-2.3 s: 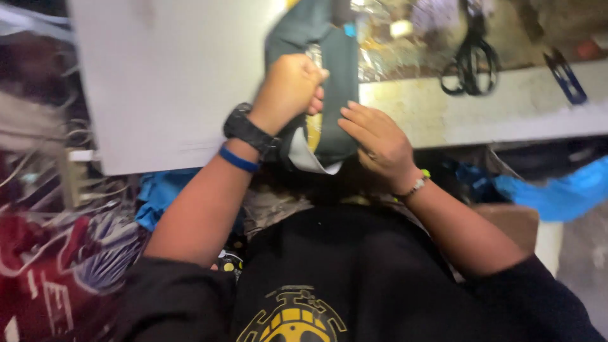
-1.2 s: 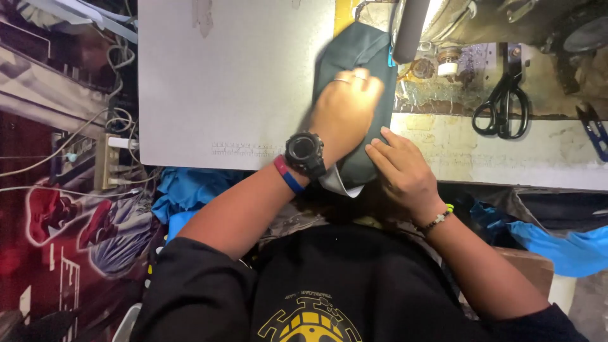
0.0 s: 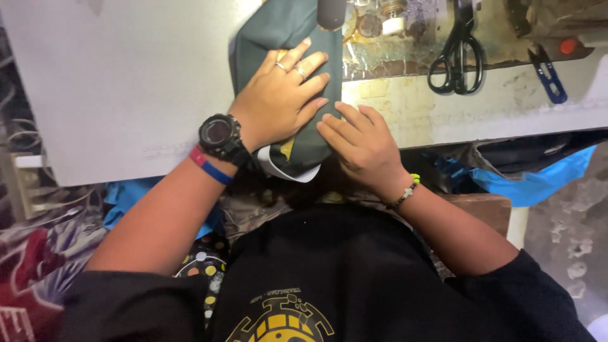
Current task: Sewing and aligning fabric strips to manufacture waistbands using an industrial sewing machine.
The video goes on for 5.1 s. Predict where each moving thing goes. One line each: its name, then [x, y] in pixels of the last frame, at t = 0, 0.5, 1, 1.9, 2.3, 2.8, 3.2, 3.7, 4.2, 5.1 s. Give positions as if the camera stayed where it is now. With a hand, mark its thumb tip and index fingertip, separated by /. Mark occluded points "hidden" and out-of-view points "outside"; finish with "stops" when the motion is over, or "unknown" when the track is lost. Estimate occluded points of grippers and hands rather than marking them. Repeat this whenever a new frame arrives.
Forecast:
dark gray fabric waistband with white elastic: [299, 66] [287, 43] [294, 82] [311, 95] [301, 91] [319, 107] [318, 110] [314, 99] [322, 91] [318, 91]
left hand: [323, 97]/[322, 81] [324, 77]/[315, 70] [311, 35]/[308, 30] [354, 184]/[316, 195] [315, 150]/[297, 142] [325, 158]/[326, 154] [328, 164]/[339, 144] [335, 165]/[332, 171] [333, 109]/[316, 122] [327, 114]/[298, 131]
right hand: [345, 136]/[321, 127] [338, 106]/[324, 101] [344, 69]/[325, 63] [324, 140]/[323, 135] [331, 150]/[328, 154] [332, 153]/[330, 156] [338, 156]/[331, 160] [345, 143]/[345, 164] [346, 131]/[350, 159] [345, 117]/[343, 127]

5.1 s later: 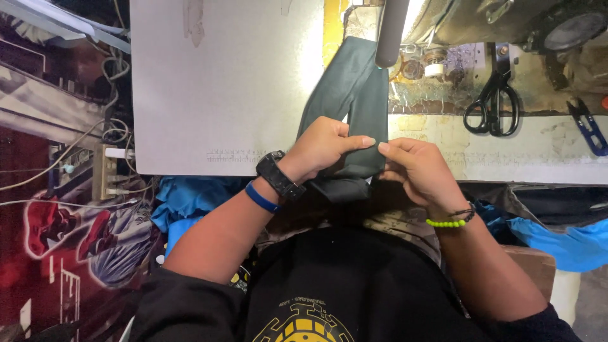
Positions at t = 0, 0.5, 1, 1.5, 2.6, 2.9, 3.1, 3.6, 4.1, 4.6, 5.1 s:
dark gray fabric waistband with white elastic: [361, 119] [359, 115] [359, 116] [357, 117] [361, 107] [361, 108] [362, 108] [362, 112] [360, 112] [344, 92] [341, 93]
left hand: [367, 138]/[340, 149] [360, 133]/[344, 147] [365, 137]/[342, 149] [359, 137]/[348, 146] [350, 112]/[347, 121] [351, 107]/[347, 113] [349, 109]/[344, 114] [355, 97]/[346, 110] [353, 100]/[347, 107] [381, 100]/[390, 89] [369, 127]/[385, 102]
right hand: [382, 144]/[379, 153] [381, 147]/[380, 155] [376, 145]/[377, 153] [380, 146]/[364, 136] [373, 154]/[366, 144] [374, 153]/[365, 144] [373, 155]/[364, 145] [380, 151]/[365, 145] [371, 149]/[363, 143] [369, 151]/[363, 145] [373, 154]/[362, 143]

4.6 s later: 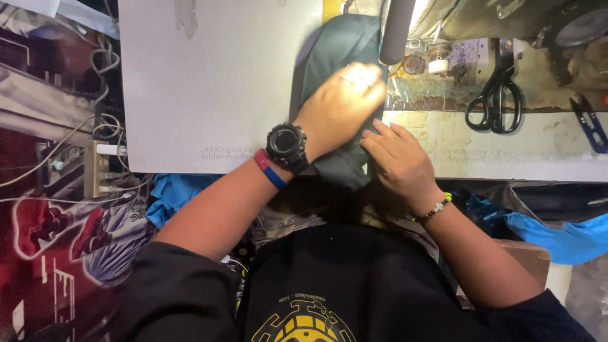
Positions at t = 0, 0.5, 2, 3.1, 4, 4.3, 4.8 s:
dark gray fabric waistband with white elastic: [342, 85] [339, 86] [337, 88] [339, 85] [350, 105] [353, 98] [354, 101]
left hand: [381, 94]/[390, 83] [368, 122]/[384, 95] [369, 122]/[381, 98] [365, 119]/[368, 105] [373, 69]/[376, 53] [364, 89]/[373, 75] [373, 104]/[371, 94]
right hand: [368, 147]/[362, 140] [372, 150]/[361, 139] [379, 148]/[365, 143] [391, 144]/[368, 138] [389, 85]/[375, 83] [388, 86]/[375, 80] [385, 115]/[385, 91]

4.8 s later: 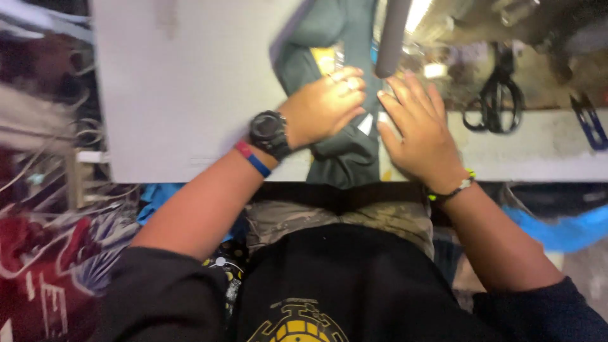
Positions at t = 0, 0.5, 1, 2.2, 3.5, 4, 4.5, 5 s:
dark gray fabric waistband with white elastic: [347, 105] [349, 100] [364, 92] [350, 106] [343, 105] [340, 101] [334, 76] [328, 73]
left hand: [366, 107]/[364, 97] [364, 112]/[374, 93] [366, 111]/[371, 92] [365, 117]/[372, 87] [372, 85]/[367, 68] [371, 83]/[372, 53] [362, 122]/[360, 92] [338, 101]/[334, 106]
right hand: [380, 119]/[379, 93] [371, 143]/[378, 126] [372, 141]/[383, 128] [366, 144]/[376, 107] unknown

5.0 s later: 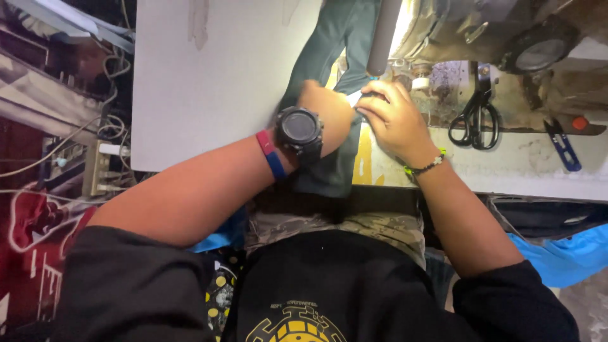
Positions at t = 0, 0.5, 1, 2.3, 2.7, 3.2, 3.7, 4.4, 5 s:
dark gray fabric waistband with white elastic: [333, 90] [339, 97] [329, 112] [349, 98] [348, 141] [343, 138] [362, 133] [358, 133] [352, 147]
left hand: [340, 116]/[336, 120] [350, 71]/[353, 80] [292, 107]/[293, 116] [336, 178]/[338, 149] [319, 218]/[304, 200] [259, 108]/[254, 123] [341, 157]/[324, 160] [316, 237]/[341, 207] [282, 119]/[277, 112]
right hand: [360, 105]/[358, 100] [352, 117]/[350, 118] [358, 125]/[356, 123] [365, 207]/[363, 201] [372, 160]/[349, 158] [396, 200]/[412, 197] [355, 198]/[351, 193] [341, 241]/[337, 234] [380, 251]/[399, 245]

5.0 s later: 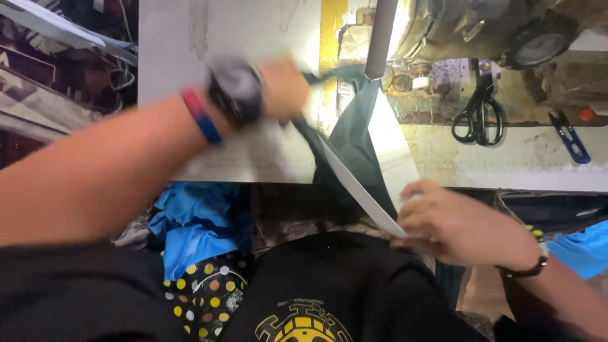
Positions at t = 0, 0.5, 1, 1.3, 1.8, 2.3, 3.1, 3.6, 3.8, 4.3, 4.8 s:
dark gray fabric waistband with white elastic: [356, 147] [367, 135] [374, 116] [366, 143] [342, 144] [339, 135] [346, 141] [345, 130] [346, 115] [345, 133] [350, 143]
left hand: [286, 122]/[280, 116] [351, 129]/[337, 136] [345, 167]/[339, 163] [319, 148]/[298, 127] [313, 199]/[304, 208] [320, 201]/[315, 204] [338, 221]/[329, 224] [350, 143]/[319, 148] [374, 128]/[348, 115] [334, 203]/[326, 195] [343, 217]/[343, 212]
right hand: [388, 251]/[407, 244] [346, 172]/[364, 164] [339, 204]/[369, 200] [371, 233]/[373, 225] [380, 170]/[389, 163] [356, 184]/[380, 161] [351, 203]/[356, 182] [342, 203]/[340, 202] [337, 203]/[338, 202] [354, 198]/[354, 195] [353, 203]/[356, 207]

